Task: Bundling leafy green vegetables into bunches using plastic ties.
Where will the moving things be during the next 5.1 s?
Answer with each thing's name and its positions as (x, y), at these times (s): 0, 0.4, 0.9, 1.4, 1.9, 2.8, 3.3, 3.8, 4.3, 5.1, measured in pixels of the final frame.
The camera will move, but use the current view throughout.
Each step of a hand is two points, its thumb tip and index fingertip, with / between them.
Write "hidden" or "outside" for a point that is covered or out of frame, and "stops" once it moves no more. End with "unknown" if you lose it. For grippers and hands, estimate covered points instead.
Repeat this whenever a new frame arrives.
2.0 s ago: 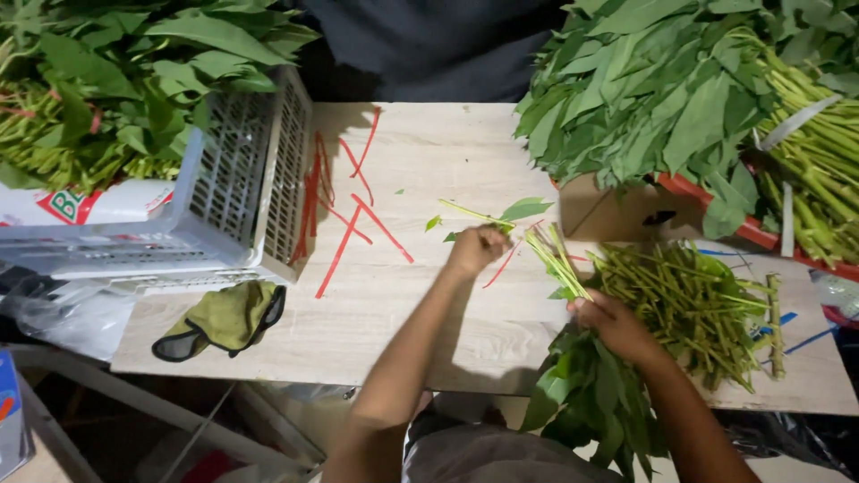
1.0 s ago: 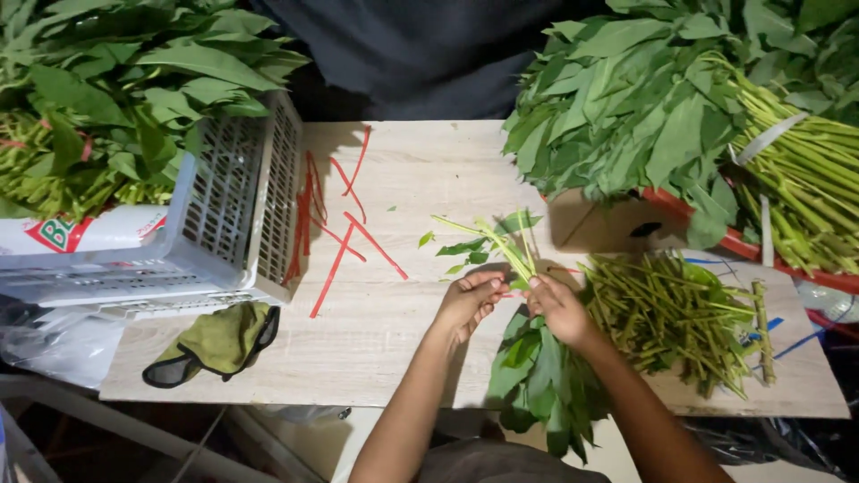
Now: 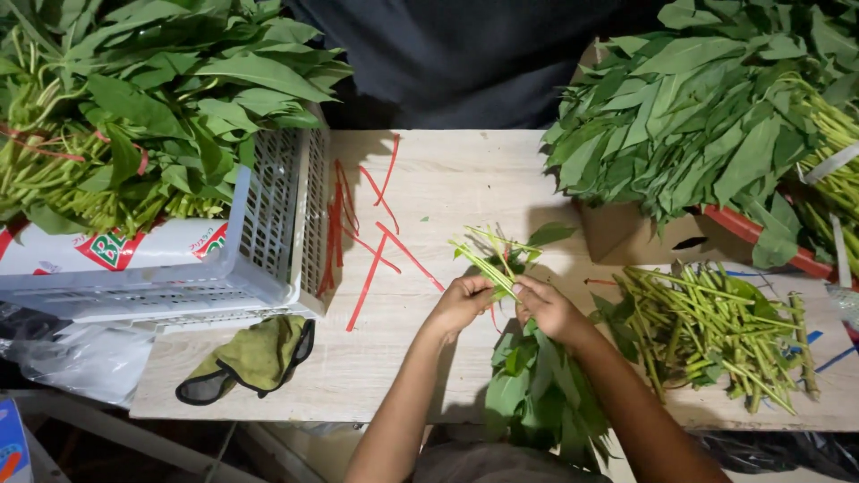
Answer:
small bunch of leafy greens: (538, 352) (540, 342) (544, 358) (548, 359) (543, 337) (541, 346) (536, 357) (519, 358) (518, 358) (516, 350)
red plastic tie: (499, 291) (503, 283) (482, 286) (490, 280) (513, 260) (501, 268) (498, 281) (485, 283) stops
left hand: (500, 293)/(505, 288) (494, 304)/(495, 301) (479, 266)/(484, 268) (488, 258)/(490, 252) (512, 289)/(513, 288) (501, 260)/(503, 266) (497, 268)/(499, 275) (484, 272)/(486, 278) (485, 280)/(487, 285) (473, 279)/(477, 281)
right hand: (522, 288)/(511, 284) (516, 285)/(512, 272) (495, 308)/(486, 300) (504, 314)/(499, 319) (513, 285)/(503, 275) (500, 291)/(499, 285) (503, 290)/(496, 292) (487, 300)/(490, 283) (479, 311)/(483, 299) (489, 300)/(491, 295)

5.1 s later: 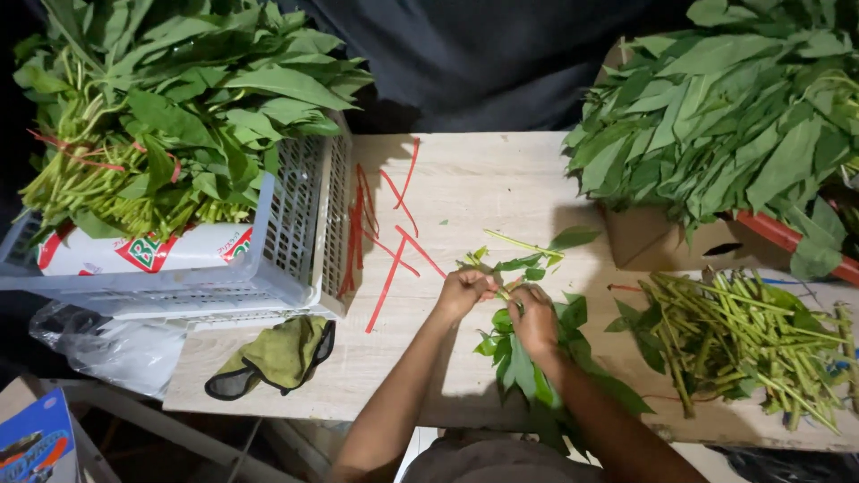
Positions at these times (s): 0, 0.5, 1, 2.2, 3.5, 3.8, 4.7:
small bunch of leafy greens: (534, 356) (538, 362) (548, 367) (542, 371) (528, 358) (530, 357) (522, 364)
left hand: (490, 283)/(495, 285) (493, 290)/(493, 290) (484, 286)/(489, 280) (504, 295)/(503, 296) (502, 286)/(500, 286) (492, 284)/(492, 286) (486, 292)/(487, 295)
right hand: (508, 305)/(509, 299) (505, 312)/(499, 301) (512, 315)/(509, 298) (503, 313)/(501, 309) (495, 292)/(498, 284) (508, 283)/(509, 281) (492, 303)/(490, 296)

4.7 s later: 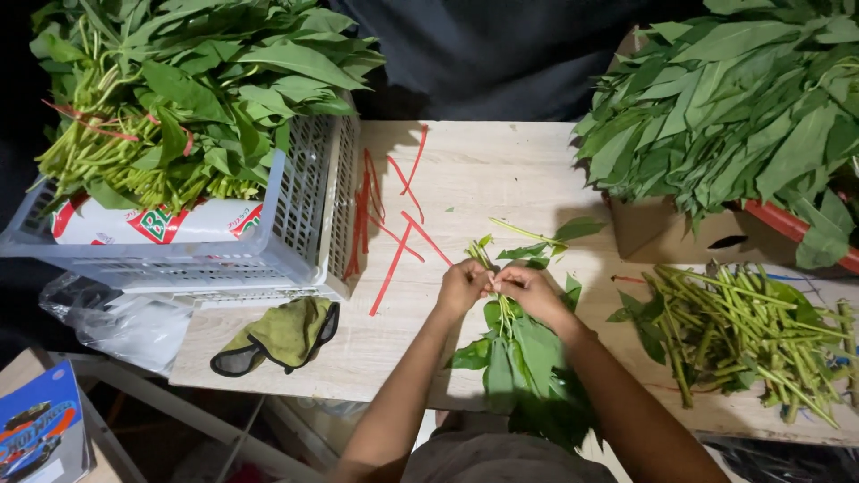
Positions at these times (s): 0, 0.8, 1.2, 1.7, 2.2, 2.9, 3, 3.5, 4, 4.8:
small bunch of leafy greens: (521, 346) (518, 341) (520, 342) (519, 342) (518, 342) (516, 341) (516, 340) (515, 345) (519, 339) outside
red plastic tie: (495, 280) (495, 276) (494, 278) (493, 281) (492, 275) (494, 278) (496, 280) (500, 284) (487, 281) outside
left hand: (488, 276)/(488, 279) (497, 283)/(492, 268) (496, 277)/(491, 269) (491, 280)/(492, 275) (491, 273)/(490, 270) (485, 278)/(485, 281) (483, 280)/(482, 284) (489, 291)/(485, 291) (481, 282)/(485, 273) (150, 4)/outside
right hand: (494, 285)/(492, 279) (498, 277)/(497, 271) (498, 280)/(497, 267) (500, 287)/(494, 282) (493, 281)/(493, 266) (515, 271)/(510, 274) (517, 271)/(513, 273) (521, 272)/(512, 279) (503, 266)/(499, 273) (299, 55)/outside

